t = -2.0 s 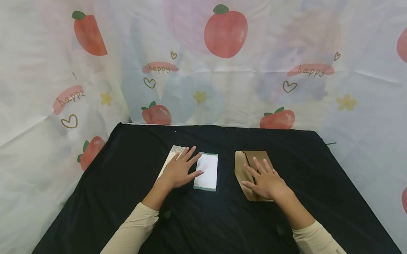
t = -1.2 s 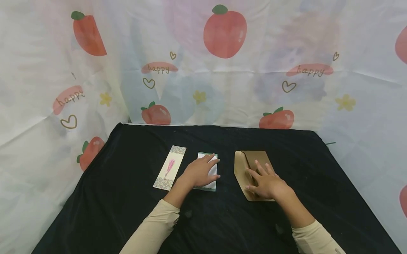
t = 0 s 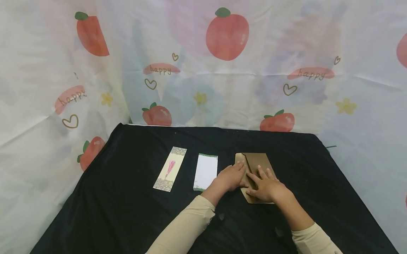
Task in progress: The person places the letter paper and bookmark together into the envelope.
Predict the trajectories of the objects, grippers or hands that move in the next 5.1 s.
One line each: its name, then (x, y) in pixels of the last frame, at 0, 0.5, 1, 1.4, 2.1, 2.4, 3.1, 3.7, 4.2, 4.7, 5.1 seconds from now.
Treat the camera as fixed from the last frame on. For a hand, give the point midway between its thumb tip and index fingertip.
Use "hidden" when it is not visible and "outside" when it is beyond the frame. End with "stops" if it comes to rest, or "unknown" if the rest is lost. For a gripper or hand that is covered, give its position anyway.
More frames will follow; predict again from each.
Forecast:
left hand: (253, 175) (253, 175) (252, 175) (253, 175) (251, 178) (251, 178) (249, 177) (242, 173) (229, 168) (215, 166) (209, 167)

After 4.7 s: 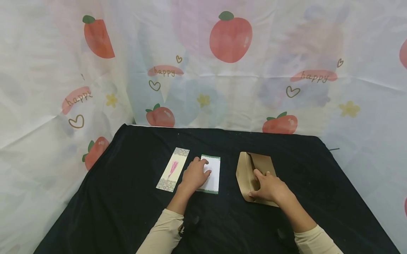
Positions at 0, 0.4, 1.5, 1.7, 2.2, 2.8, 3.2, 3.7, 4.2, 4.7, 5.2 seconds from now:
white letter paper with green edges: (210, 175) (210, 175) (210, 174) (209, 173) (210, 174) (208, 175) (209, 175) (211, 175) (214, 171) (221, 168) (227, 168)
left hand: (217, 167) (212, 168) (214, 174) (214, 173) (214, 174) (215, 177) (216, 175) (216, 175) (219, 169) (226, 167) (231, 165)

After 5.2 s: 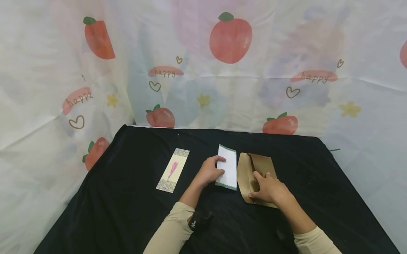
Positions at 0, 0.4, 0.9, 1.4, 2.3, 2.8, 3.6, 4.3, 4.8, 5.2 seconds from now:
white letter paper with green edges: (226, 168) (234, 166) (238, 169) (240, 170) (242, 173) (244, 172) (245, 173) (246, 174) (248, 175) (250, 175)
left hand: (231, 166) (238, 164) (242, 166) (244, 167) (244, 168) (245, 168) (245, 167) (247, 167) (250, 168) (253, 168)

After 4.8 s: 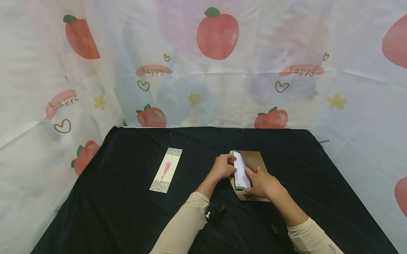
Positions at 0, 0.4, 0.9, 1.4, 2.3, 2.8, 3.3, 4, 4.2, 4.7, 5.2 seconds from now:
left hand: (243, 164) (246, 164) (247, 164) (248, 164) (244, 161) (237, 160) (229, 160) (215, 162) (212, 161) (202, 159) (189, 159)

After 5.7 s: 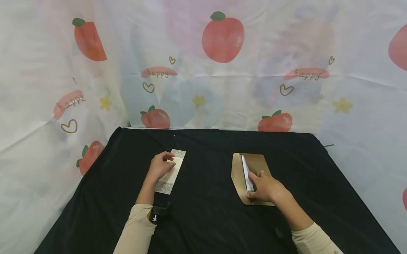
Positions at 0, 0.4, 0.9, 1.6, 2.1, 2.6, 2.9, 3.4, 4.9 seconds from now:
cream bookmark with pink design: (172, 172) (172, 172) (172, 172) (172, 172) (171, 171) (172, 170) (171, 171) (169, 171) (178, 163)
left hand: (182, 160) (175, 160) (169, 161) (177, 166) (177, 167) (180, 168) (180, 168) (176, 167) (184, 159)

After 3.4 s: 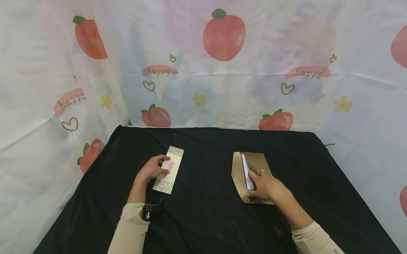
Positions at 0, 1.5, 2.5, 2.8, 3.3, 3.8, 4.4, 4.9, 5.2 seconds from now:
cream bookmark with pink design: (169, 169) (178, 162) (192, 164) (197, 166) (201, 167) (207, 169) (215, 171) (221, 174) (226, 175)
left hand: (176, 165) (184, 158) (199, 160) (204, 161) (208, 162) (215, 163) (222, 165) (228, 167) (232, 168)

